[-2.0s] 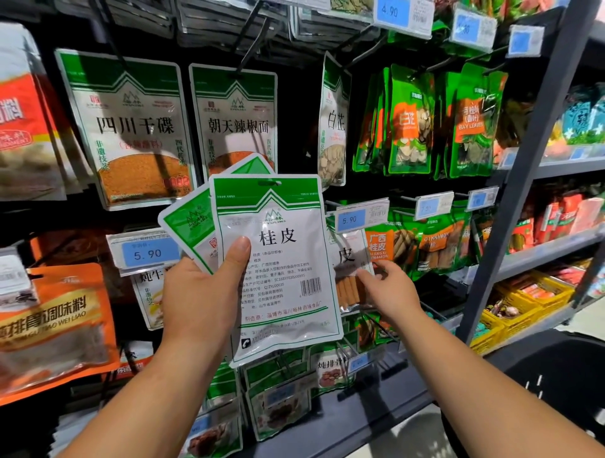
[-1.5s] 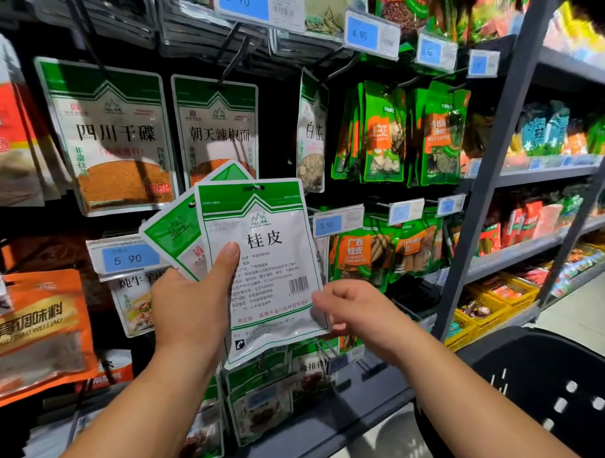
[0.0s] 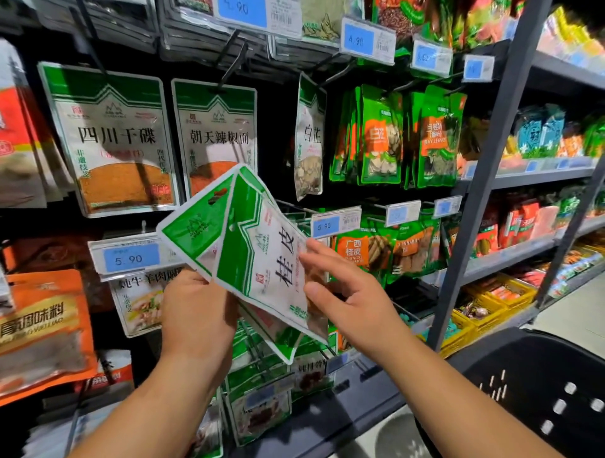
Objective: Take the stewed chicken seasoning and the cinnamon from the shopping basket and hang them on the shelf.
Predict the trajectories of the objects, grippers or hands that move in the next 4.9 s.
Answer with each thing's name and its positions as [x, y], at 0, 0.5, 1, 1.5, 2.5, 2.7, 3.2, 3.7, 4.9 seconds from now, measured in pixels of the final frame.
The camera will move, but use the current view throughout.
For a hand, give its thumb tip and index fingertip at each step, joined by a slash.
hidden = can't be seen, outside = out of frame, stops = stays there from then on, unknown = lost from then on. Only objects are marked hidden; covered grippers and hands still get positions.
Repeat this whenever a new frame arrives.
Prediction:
white and green cinnamon packet: [272, 257] [295, 268] [351, 295] [352, 294] [336, 285] [326, 273] [318, 265] [304, 261] [304, 261]
stewed chicken seasoning packet: [216, 247] [231, 242] [231, 263] [237, 262] [243, 266] [242, 268] [237, 280] [253, 354] outside
left hand: [246, 272]/[239, 290] [248, 245]/[247, 279] [205, 235]/[221, 269] [208, 229]/[222, 258] [215, 237]/[223, 270] [218, 228]/[220, 266] [208, 250]/[216, 272] [228, 324]/[233, 349] [254, 440]/outside
right hand: [303, 283]/[299, 250] [322, 299]/[334, 280] [370, 313]/[368, 304] [367, 311]/[365, 303] [346, 295]/[344, 294] [330, 281]/[333, 288] [337, 280]/[359, 280] [274, 320]/[273, 325] [291, 430]/[307, 443]

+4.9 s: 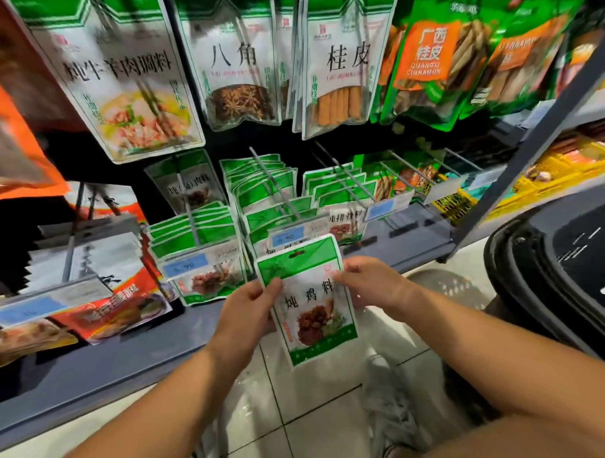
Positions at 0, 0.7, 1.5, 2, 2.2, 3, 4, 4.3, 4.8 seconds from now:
stewed chicken seasoning packet: [308, 300] [301, 280] [304, 276] [297, 261] [297, 254] [288, 228] [288, 228] hidden hidden
left hand: [281, 278]/[285, 295] [277, 248]/[277, 276] [271, 238]/[279, 251] [257, 216]/[259, 246] [257, 222]/[260, 240] [264, 252]/[262, 259] outside outside outside
right hand: [323, 272]/[337, 285] [324, 243]/[331, 266] [330, 241]/[338, 263] [323, 247]/[324, 261] [324, 244]/[327, 264] [319, 247]/[331, 249] outside outside outside

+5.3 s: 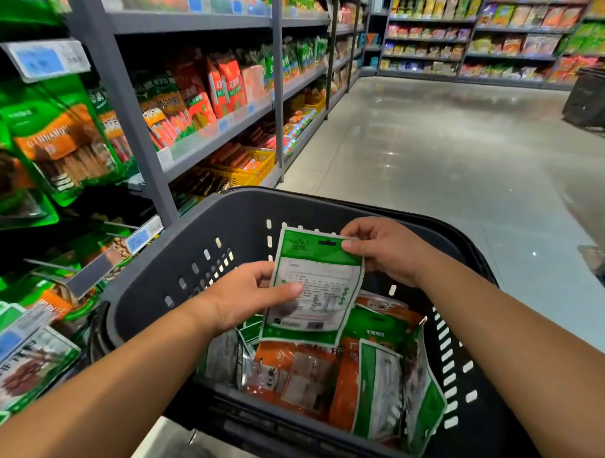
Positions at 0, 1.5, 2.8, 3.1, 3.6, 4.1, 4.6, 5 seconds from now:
stewed chicken seasoning packet: [314, 286] [296, 249] [260, 241] [260, 228] [255, 237] [234, 228] [229, 226] [223, 228]
stewed chicken seasoning packet: [378, 389] [378, 389] [325, 322] [317, 279] [308, 275] [260, 239] [309, 214] [279, 226]
left hand: [305, 285]/[300, 283] [289, 269]/[274, 245] [262, 261]/[258, 250] [263, 251]/[262, 243] [271, 260]/[271, 249] [255, 243]/[255, 236] [236, 233]/[234, 232] [236, 230]/[247, 223]
right hand: [341, 247]/[339, 245] [314, 258]/[303, 237] [338, 278]/[337, 276] [338, 236]/[331, 234] [319, 217]/[324, 213] [257, 285]/[277, 225] [332, 226]/[321, 207] [310, 228]/[310, 216]

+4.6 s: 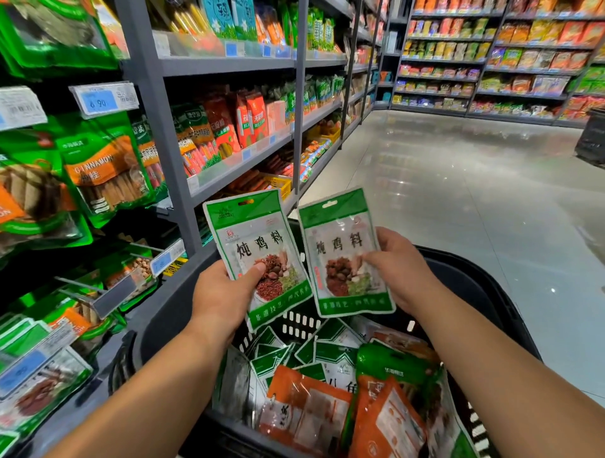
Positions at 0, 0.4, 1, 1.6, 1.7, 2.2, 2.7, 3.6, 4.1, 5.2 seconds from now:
stewed chicken seasoning packet: [258, 257] [252, 259] [250, 202] [257, 204] [256, 204] [247, 201] [264, 204] hidden hidden [212, 239]
stewed chicken seasoning packet: [345, 253] [313, 263] [285, 274] [284, 278] [283, 279] [268, 273] [276, 274] [297, 286] [292, 286] [243, 263]
green and orange Guangxi cinnamon bag: [397, 368] [397, 368] [397, 368] [387, 372] [389, 373] [363, 326] [374, 324] [352, 312] [344, 316] [305, 280]
left hand: [262, 262]/[259, 262] [263, 260]/[273, 254] [290, 287]/[278, 263] [289, 287]/[276, 269] [288, 287]/[275, 268] [274, 282]/[260, 261] [276, 285]/[267, 262] [303, 296]/[298, 283] [298, 298]/[296, 285] [249, 251]/[246, 248]
right hand: [357, 260]/[346, 240] [334, 261]/[334, 248] [323, 265]/[328, 258] [376, 352]/[366, 348] [375, 347]/[367, 347] [365, 275]/[360, 278] [371, 258]/[366, 259] [360, 229]/[350, 224] [346, 230]/[341, 227] [310, 291]/[308, 276]

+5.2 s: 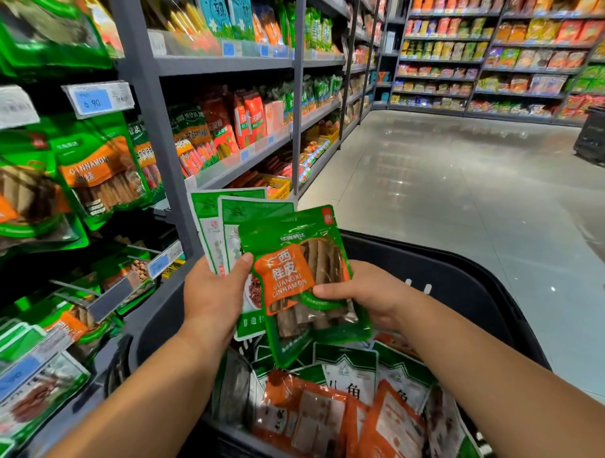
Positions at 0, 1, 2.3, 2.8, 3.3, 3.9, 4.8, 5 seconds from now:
stewed chicken seasoning packet: [210, 241] outside hidden outside hidden hidden hidden hidden
stewed chicken seasoning packet: [241, 264] [100, 227] outside outside outside outside outside outside
green and orange Guangxi cinnamon bag: [304, 281] [313, 208] [89, 232] [54, 219] [62, 215] [59, 210] [30, 193] [30, 193]
left hand: [248, 253]/[245, 249] [59, 208]/[56, 194] outside outside outside outside outside outside
right hand: [310, 292]/[307, 277] [312, 227]/[317, 194] [90, 224]/[100, 208] [40, 207]/[50, 191] [60, 203]/[60, 189] [45, 202]/[43, 194] [26, 158]/[46, 175] outside

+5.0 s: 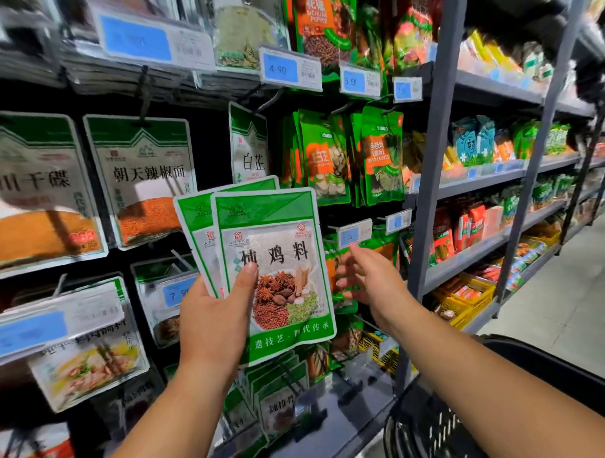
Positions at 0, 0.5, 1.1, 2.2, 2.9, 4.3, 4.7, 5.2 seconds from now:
stewed chicken seasoning packet: [200, 247] [143, 279] [143, 423] outside outside outside outside outside
stewed chicken seasoning packet: [275, 272] [236, 303] [251, 385] outside outside outside hidden hidden
left hand: [251, 262]/[244, 258] [204, 302]/[191, 294] [159, 436]/[153, 436] outside outside outside outside outside
right hand: [347, 243]/[340, 261] [248, 311]/[254, 287] [258, 391]/[263, 362] outside outside outside outside outside

